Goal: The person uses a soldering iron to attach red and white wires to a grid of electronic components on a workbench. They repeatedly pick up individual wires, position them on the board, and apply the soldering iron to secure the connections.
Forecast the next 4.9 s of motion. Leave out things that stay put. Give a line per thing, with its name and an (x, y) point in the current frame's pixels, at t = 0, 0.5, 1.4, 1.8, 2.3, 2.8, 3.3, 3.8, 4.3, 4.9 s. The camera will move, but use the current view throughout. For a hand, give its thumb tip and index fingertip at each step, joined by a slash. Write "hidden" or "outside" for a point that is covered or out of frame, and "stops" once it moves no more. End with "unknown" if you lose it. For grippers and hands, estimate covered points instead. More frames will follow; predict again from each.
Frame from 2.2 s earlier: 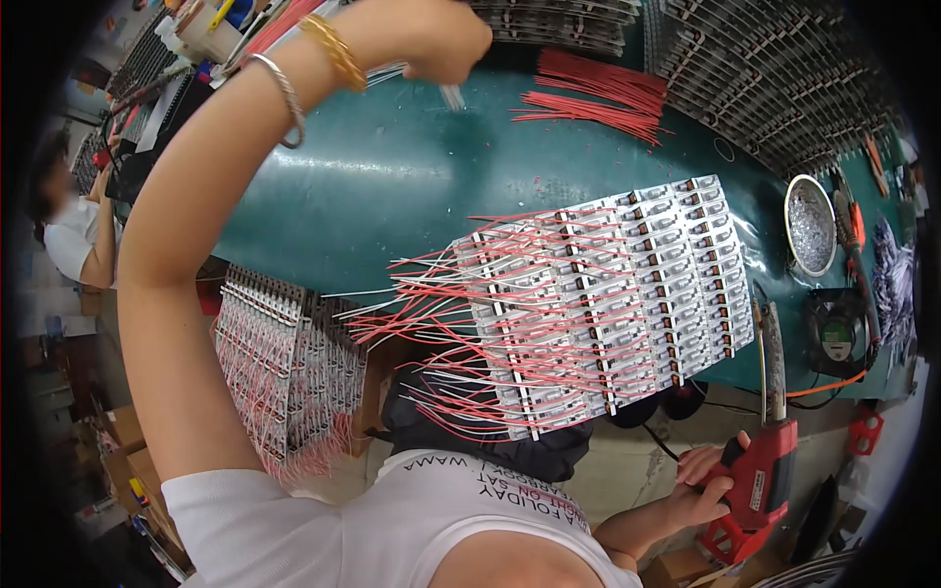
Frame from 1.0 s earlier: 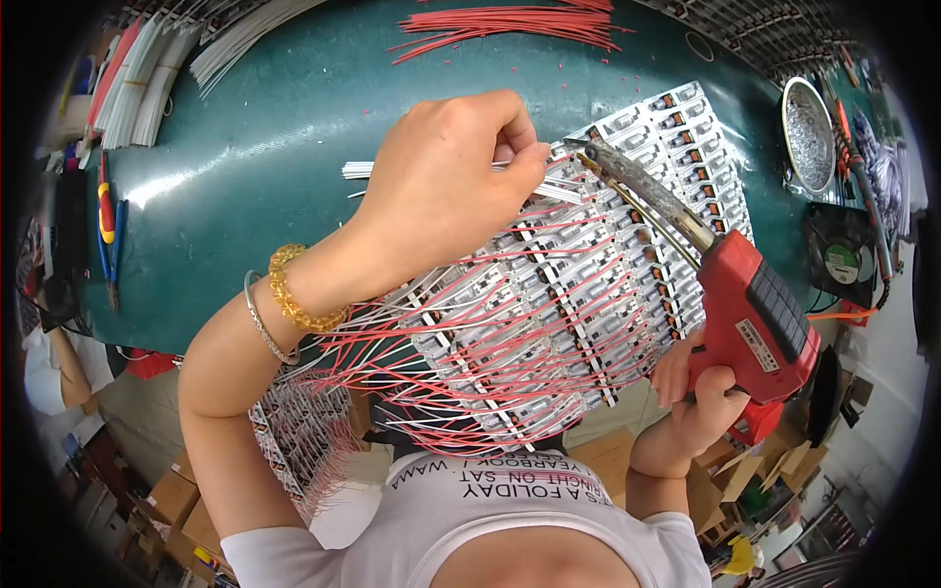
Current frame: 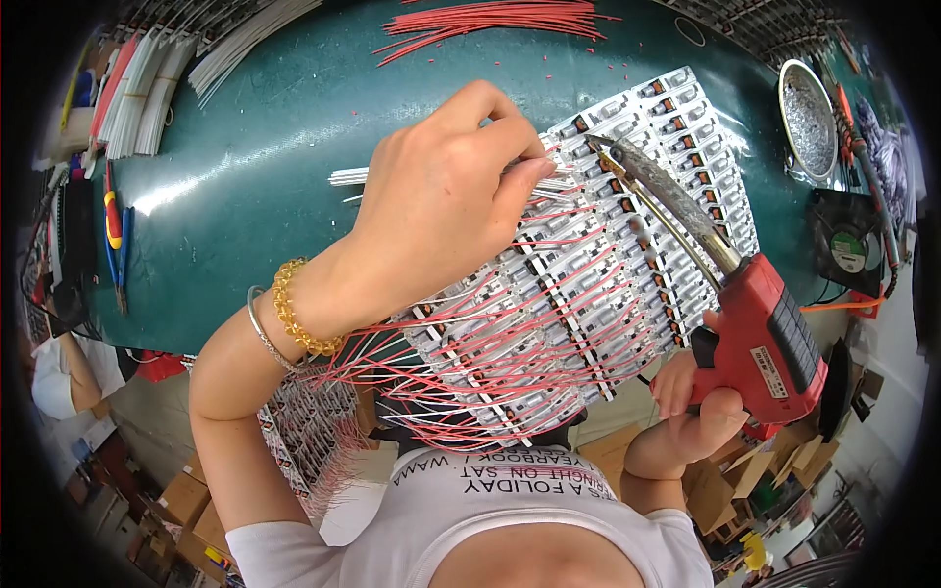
red soldering gun: (759, 301) (738, 296) (749, 331) (737, 332) (747, 337) (740, 345) (742, 353) (753, 364) (744, 361) (736, 356)
small bunch of white wires: (448, 178) (448, 177) (460, 187) (457, 187) (462, 185) (476, 208) (476, 210) (489, 222) (484, 224) (477, 224)
left hand: (524, 164)/(516, 158) (526, 158)/(518, 158) (539, 178)/(536, 174) (541, 174)/(539, 174) (544, 175)/(542, 171) (550, 202)/(546, 199) (548, 201)/(548, 198) (556, 214)/(552, 205) (560, 216)/(554, 211) (563, 209)/(559, 207)
right hand: (739, 401)/(716, 313) (722, 391)/(696, 326) (724, 422)/(706, 333) (706, 422)/(691, 342) (719, 426)/(700, 336) (714, 431)/(693, 351) (709, 437)/(696, 350) (720, 444)/(704, 352) (716, 444)/(700, 353) (709, 436)/(694, 371)

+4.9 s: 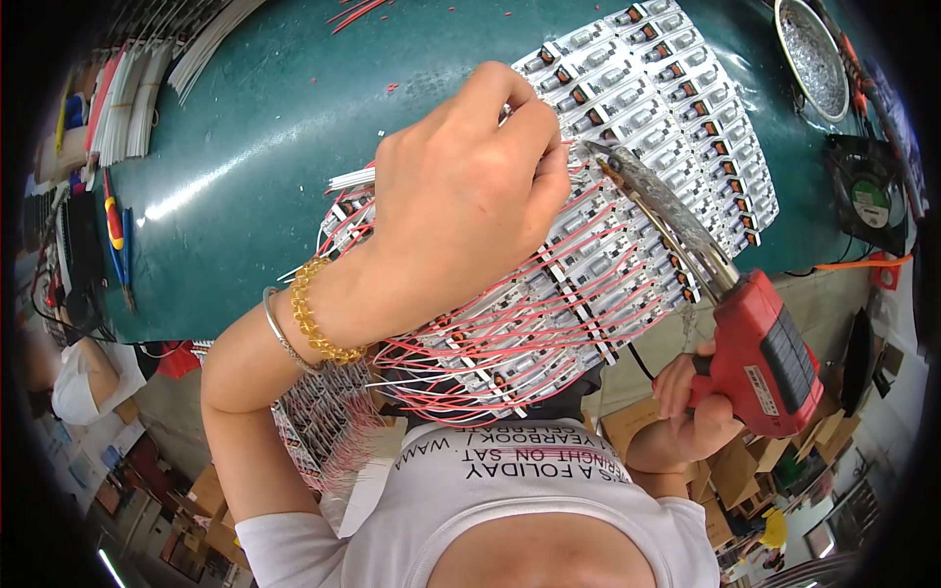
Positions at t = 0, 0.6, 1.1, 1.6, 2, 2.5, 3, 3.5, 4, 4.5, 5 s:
red soldering gun: (754, 316) (773, 328) (746, 331) (760, 346) (766, 355) (764, 358) (744, 353) (762, 363) (754, 370) (750, 371) (763, 380)
small bunch of white wires: (448, 175) (468, 173) (469, 191) (468, 189) (479, 174) (484, 202) (487, 218) (488, 217) (502, 226) (503, 237) hidden
left hand: (543, 152)/(537, 149) (547, 150)/(542, 144) (550, 177)/(549, 174) (559, 175)/(555, 172) (544, 156)/(542, 155) (576, 194)/(564, 198) (581, 197)/(575, 206) (588, 187)/(580, 194) (599, 219)/(584, 234) (600, 219)/(587, 234) (599, 241)/(593, 251)
right hand: (725, 407)/(709, 333) (742, 424)/(721, 321) (722, 420)/(704, 340) (729, 436)/(716, 334) (732, 441)/(717, 342) (731, 442)/(717, 345) (717, 434)/(704, 353) (724, 447)/(716, 349) (727, 450)/(713, 363) (718, 451)/(709, 362) (731, 459)/(718, 364)

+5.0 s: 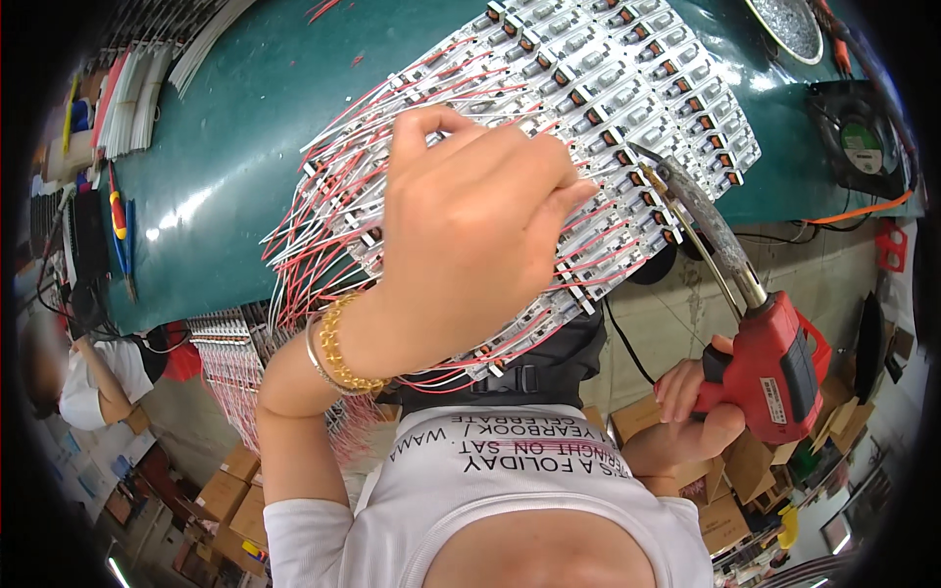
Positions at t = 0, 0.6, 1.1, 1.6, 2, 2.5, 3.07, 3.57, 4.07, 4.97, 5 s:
red soldering gun: (767, 334) (744, 339) (758, 341) (750, 356) (749, 364) (764, 367) (742, 374) (744, 379) (742, 384) (767, 371) (765, 373)
left hand: (558, 179)/(550, 187) (573, 182)/(563, 194) (574, 178)/(564, 190) (584, 202)/(571, 216) (586, 203)/(572, 218) (587, 220)/(585, 225) (595, 216)/(590, 226) (594, 216)/(589, 225) (599, 237)/(600, 244) stops
right hand: (740, 425)/(716, 324) (714, 427)/(703, 340) (727, 429)/(714, 333) (720, 436)/(706, 352) (709, 445)/(704, 353) (726, 446)/(720, 350) (709, 454)/(701, 368) (709, 458)/(711, 363) (707, 458)/(701, 376) (730, 448)/(725, 352) (727, 450)/(724, 355)

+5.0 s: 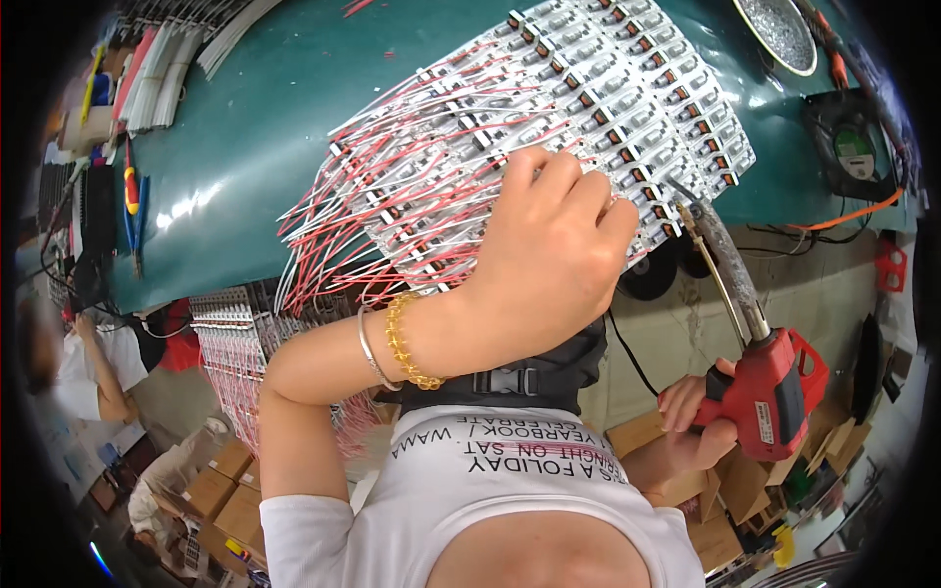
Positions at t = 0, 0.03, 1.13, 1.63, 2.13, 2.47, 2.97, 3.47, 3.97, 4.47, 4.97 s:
red soldering gun: (766, 366) (764, 369) (774, 371) (771, 335) (766, 291) (765, 303) (756, 359) (730, 398) (732, 403) stops
left hand: (604, 238)/(603, 232) (605, 238)/(604, 232) (550, 170)/(549, 158) (280, 9)/(276, 5) (283, 20)/(285, 10) (271, 21)/(275, 16) (526, 177)/(516, 168) (591, 254)/(593, 253) (587, 250)/(591, 252) unknown
right hand: (731, 443)/(725, 350) (729, 445)/(724, 353) (737, 436)/(731, 348) (748, 391)/(739, 332) (728, 350)/(718, 301) (733, 352)/(719, 300) (726, 430)/(713, 347) (696, 468)/(691, 388) (693, 468)/(694, 394) (696, 464)/(695, 378) (699, 463)/(702, 377)

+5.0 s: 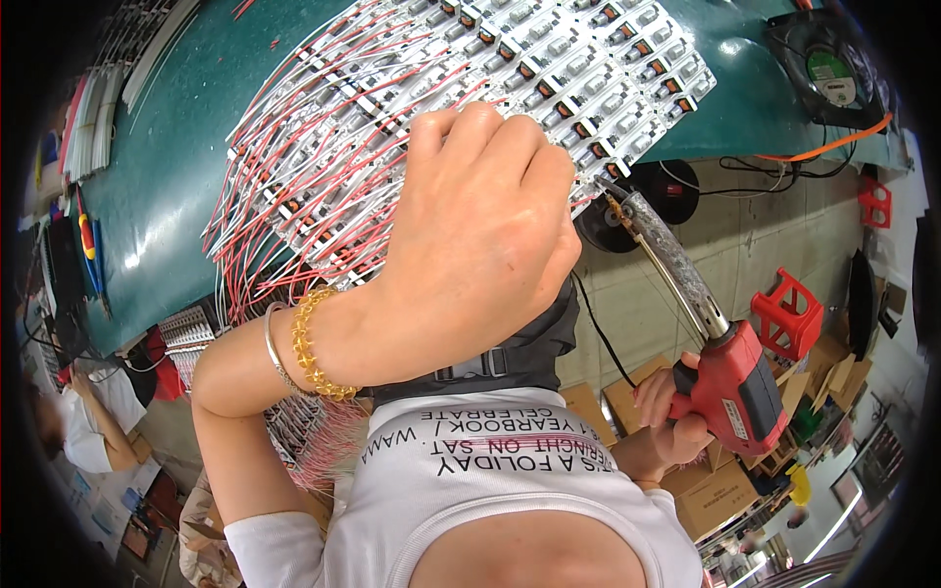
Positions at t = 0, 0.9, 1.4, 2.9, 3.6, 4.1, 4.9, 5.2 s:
red soldering gun: (732, 360) (868, 270) hidden (882, 191) (757, 43) (661, 10) (650, 39) (671, 37)
white circuit board panel: (469, 103) (399, 141) (433, 149) stops
small bunch of white wires: hidden hidden hidden (163, 52) (315, 1) (330, 10) stops
large loose bundle of white wires: (156, 49) (156, 49) (165, 43) (170, 65) stops
left hand: (541, 207)/(540, 210) (386, 282)/(396, 212) (189, 41)/(173, 28) (169, 50)/(169, 44) outside outside/(346, 9) stops
right hand: (694, 435)/(689, 335) (820, 328)/(839, 251) unknown

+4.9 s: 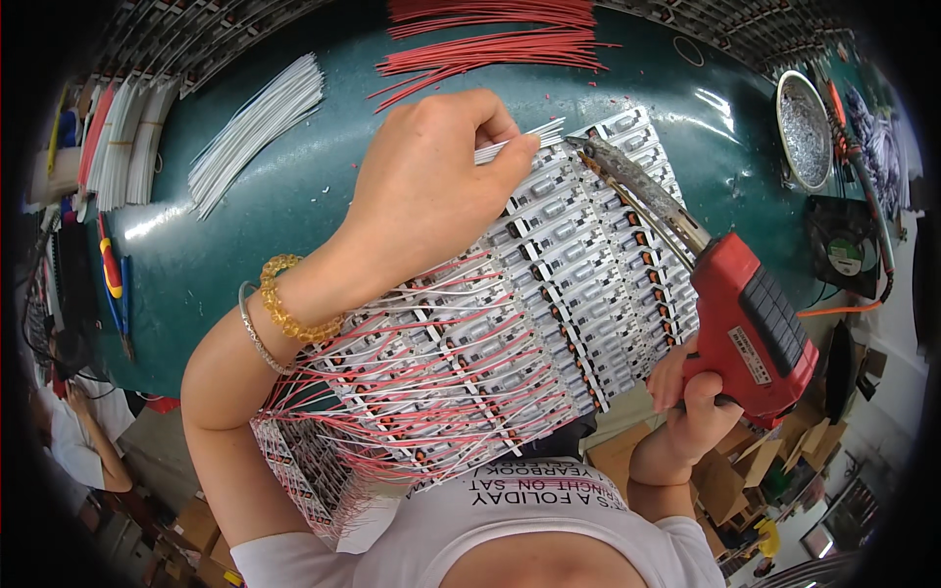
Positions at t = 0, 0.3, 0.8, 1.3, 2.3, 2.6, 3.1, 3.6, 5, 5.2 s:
red soldering gun: (734, 284) (748, 292) (767, 320) (745, 306) (754, 318) (752, 324) (739, 329) (739, 336) (734, 360) (728, 354)
small bunch of white wires: (485, 151) (484, 153) (472, 186) (469, 192) (468, 191) (467, 193) (471, 204) (476, 205) (477, 238) (476, 238)
left hand: (525, 146)/(495, 152) (525, 146)/(498, 151) (547, 171)/(520, 177) (550, 172)/(521, 178) (546, 171)/(522, 176) (548, 172)/(524, 177) (550, 185)/(532, 188) (550, 188)/(533, 192) (567, 210)/(548, 218) (567, 211)/(547, 220)
right hand: (707, 382)/(696, 327) (716, 394)/(710, 311) (741, 418)/(717, 327) (726, 402)/(699, 340) (716, 413)/(706, 332) (724, 418)/(706, 333) (716, 419)/(692, 349) (710, 428)/(695, 346) (699, 443)/(687, 360) (709, 427)/(688, 358)

